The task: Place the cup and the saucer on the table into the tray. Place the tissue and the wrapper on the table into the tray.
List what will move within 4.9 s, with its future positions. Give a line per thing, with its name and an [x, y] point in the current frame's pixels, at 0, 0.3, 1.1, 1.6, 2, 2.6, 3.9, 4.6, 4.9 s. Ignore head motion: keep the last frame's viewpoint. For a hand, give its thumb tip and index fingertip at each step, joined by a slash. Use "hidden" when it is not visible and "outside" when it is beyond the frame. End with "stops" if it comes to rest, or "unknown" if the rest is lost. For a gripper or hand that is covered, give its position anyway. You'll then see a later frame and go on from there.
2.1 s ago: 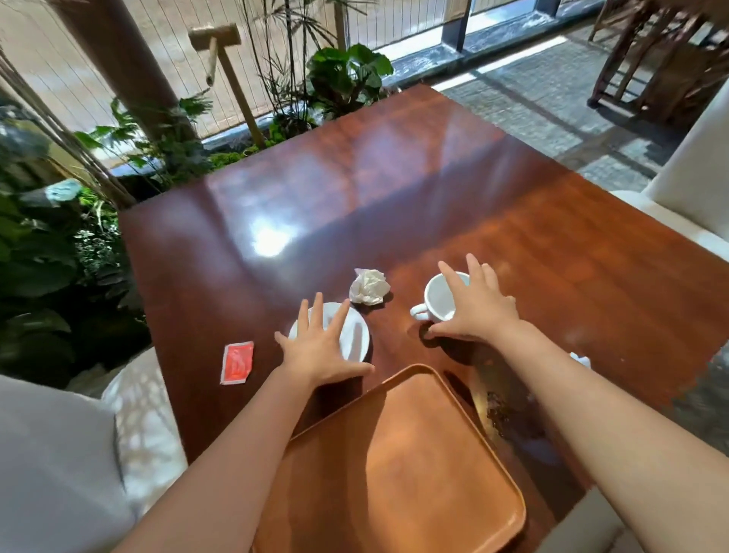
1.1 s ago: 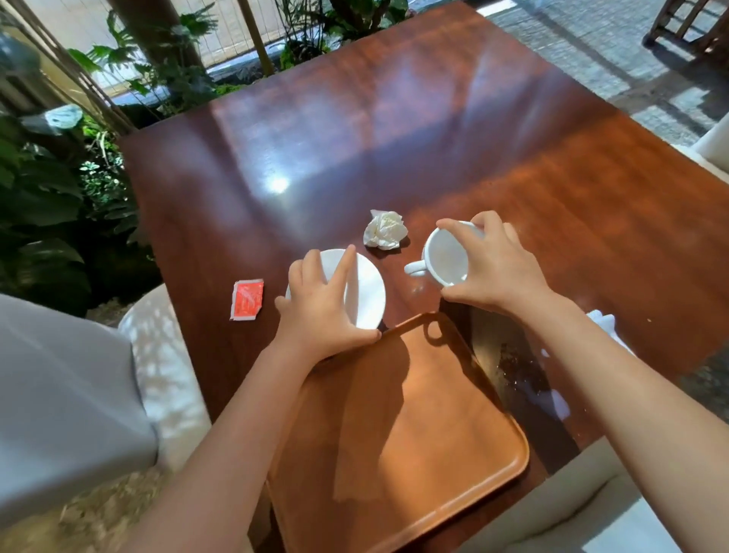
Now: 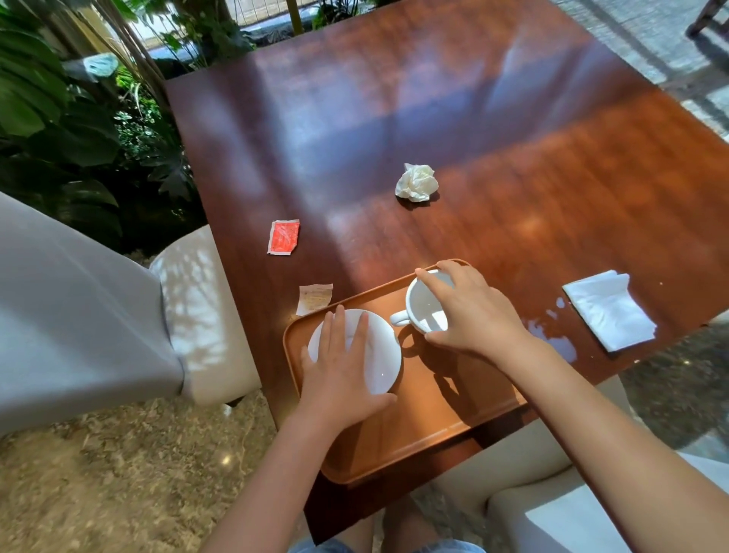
crumpled tissue ball: [417, 184] [417, 184] [417, 184] [406, 183] [408, 186] [427, 199] [484, 367] [492, 369] [492, 369]
red wrapper: [284, 237] [284, 237] [284, 237] [290, 237] [295, 239] [317, 242] [452, 391] [440, 399] [440, 399]
folded white tissue: [609, 310] [609, 310] [609, 310] [609, 310] [609, 310] [609, 310] [609, 310] [609, 310] [592, 293]
left hand: [396, 388]/[364, 310] [391, 378]/[356, 306] [326, 280]/[322, 253] [283, 247]/[285, 223] [298, 249]/[288, 225] [313, 246]/[318, 224] [461, 417]/[455, 386] [358, 304]/[364, 284] [322, 289]/[328, 272]
right hand: [423, 331]/[420, 265] [425, 329]/[424, 268] [409, 234]/[407, 202] [419, 196]/[408, 185] [423, 193]/[415, 189] [439, 204]/[426, 191] [503, 397]/[495, 371] [587, 328]/[581, 299] [601, 321]/[591, 305]

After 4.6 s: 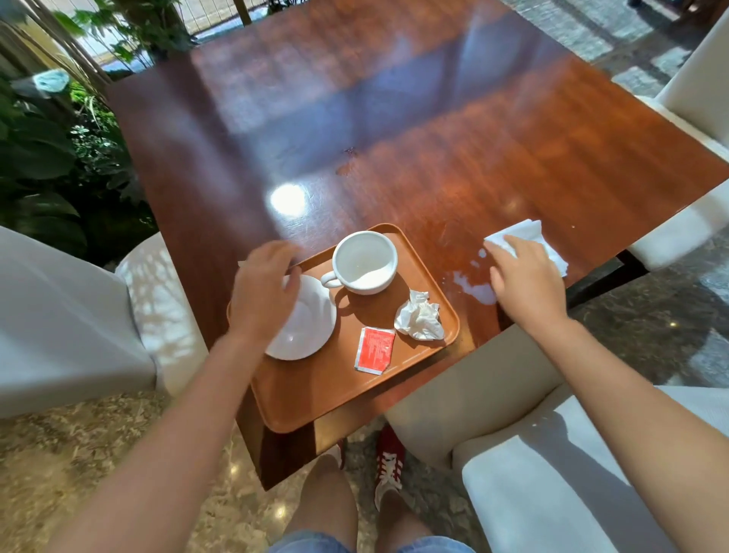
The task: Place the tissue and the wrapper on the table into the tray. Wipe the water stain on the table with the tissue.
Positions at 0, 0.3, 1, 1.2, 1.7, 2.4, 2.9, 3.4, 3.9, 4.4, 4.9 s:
orange-brown tray: [342, 327] [342, 327] [342, 327] [342, 327] [342, 327] [334, 301] [322, 248] stops
crumpled tissue ball: [419, 317] [419, 317] [419, 317] [419, 317] [419, 317] [410, 298] [391, 247] stops
beige paper wrapper: [261, 267] [265, 264] [252, 263] [279, 314] [320, 373] [308, 354] [296, 297] stops
folded white tissue: [526, 245] [514, 243] [486, 253] [435, 288] [370, 339] [363, 321] [347, 267] [347, 269] [387, 247] [499, 246] [498, 248]
left hand: [287, 269]/[293, 251] [263, 264]/[270, 249] [251, 252]/[252, 259] [285, 310]/[281, 321] [329, 380]/[317, 351] [319, 382]/[321, 376] [306, 324]/[308, 316] [350, 356]/[351, 321] [373, 361]/[359, 320] stops
right hand: [500, 271]/[494, 246] [518, 265]/[509, 252] [485, 265]/[481, 259] [431, 313]/[427, 305] [378, 377]/[377, 354] [392, 368]/[371, 353] [358, 307]/[357, 298] [353, 286]/[357, 287] [408, 264]/[408, 265] [515, 253]/[513, 243] [489, 265]/[487, 234]

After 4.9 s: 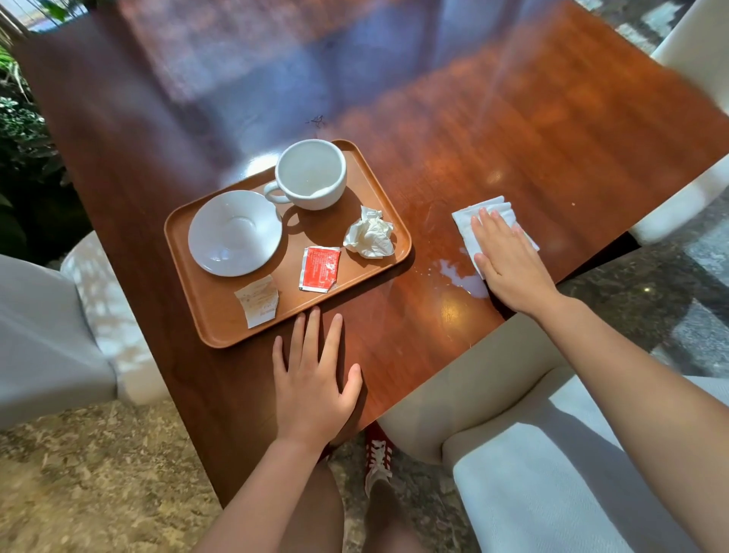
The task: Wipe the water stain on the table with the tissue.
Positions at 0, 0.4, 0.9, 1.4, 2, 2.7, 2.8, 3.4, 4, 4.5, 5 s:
folded white tissue: [490, 230] [447, 289] [443, 291] [427, 349] [465, 268] [417, 321] [416, 329] [403, 363] [318, 239] [316, 236] [334, 250]
left hand: [352, 364]/[334, 317] [352, 364]/[335, 317] [352, 363]/[334, 316] [352, 362]/[334, 316] [352, 362]/[334, 316] [352, 362]/[334, 316] [352, 362]/[334, 316] [353, 365]/[334, 317] [313, 397]/[298, 342] [313, 397]/[298, 342] [283, 364]/[273, 324]
right hand: [480, 251]/[478, 215] [442, 318]/[431, 280] [445, 315]/[430, 283] [467, 363]/[433, 348] [479, 294]/[466, 283] [442, 353]/[428, 344] [434, 362]/[424, 354] [413, 370]/[412, 369] [323, 246]/[323, 242] [324, 261]/[321, 251] [351, 229]/[345, 209]

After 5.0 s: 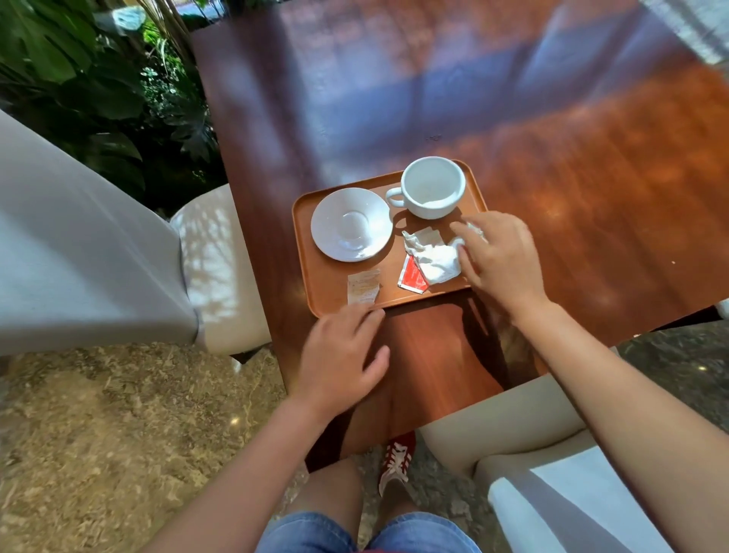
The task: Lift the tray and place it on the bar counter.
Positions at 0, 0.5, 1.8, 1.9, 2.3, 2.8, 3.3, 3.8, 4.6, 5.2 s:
white cup: [433, 187] [433, 187] [377, 162] [361, 152] [184, 122] outside hidden hidden outside outside
white saucer: [352, 225] [352, 225] [293, 211] [273, 206] [84, 233] outside hidden hidden outside outside
orange-brown tray: [396, 241] [397, 240] [347, 229] [333, 223] [194, 243] outside outside outside outside outside
crumpled tissue ball: [473, 233] [473, 233] [430, 232] [418, 224] [304, 206] outside outside outside outside outside
red wrapper: [412, 275] [412, 275] [363, 265] [348, 261] [225, 283] outside outside outside outside outside
beige paper wrapper: [363, 287] [363, 287] [306, 283] [288, 281] [135, 338] outside outside outside outside outside
folded white tissue: [434, 258] [434, 258] [388, 242] [375, 237] [250, 239] outside outside outside outside outside
left hand: [385, 346]/[378, 309] [311, 263]/[291, 231] [237, 248]/[241, 233] [211, 245]/[214, 229] [7, 326]/[6, 305] outside unknown
right hand: [466, 243]/[463, 225] [490, 223]/[493, 209] [446, 207]/[442, 197] [434, 198]/[429, 186] [330, 171]/[314, 152] outside outside outside outside outside

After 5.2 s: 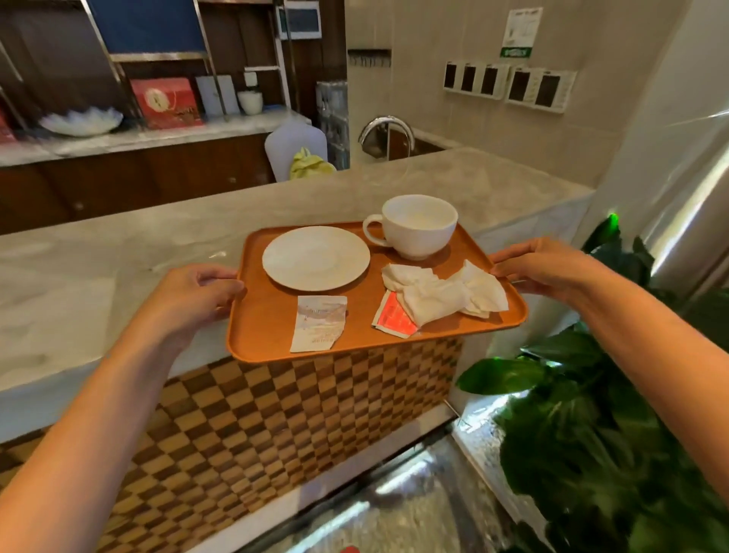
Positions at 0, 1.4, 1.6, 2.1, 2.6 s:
white cup: [418, 226] [390, 165] stops
white saucer: [316, 258] [342, 187] stops
orange-brown tray: [374, 290] [375, 203] [374, 206] [374, 205] [376, 188]
crumpled tissue ball: [481, 290] [425, 191] stops
red wrapper: [394, 316] [389, 210] stops
beige paper wrapper: [319, 323] [355, 217] stops
folded white tissue: [426, 294] [400, 198] stops
left hand: [242, 281]/[246, 275] [304, 209]/[306, 206] [305, 211]/[302, 210] [306, 210]/[298, 208] [324, 213]/[314, 212]
right hand: [491, 274]/[484, 264] [428, 187]/[424, 185] [425, 186]/[421, 185] [423, 185]/[421, 184] [467, 203]/[474, 206]

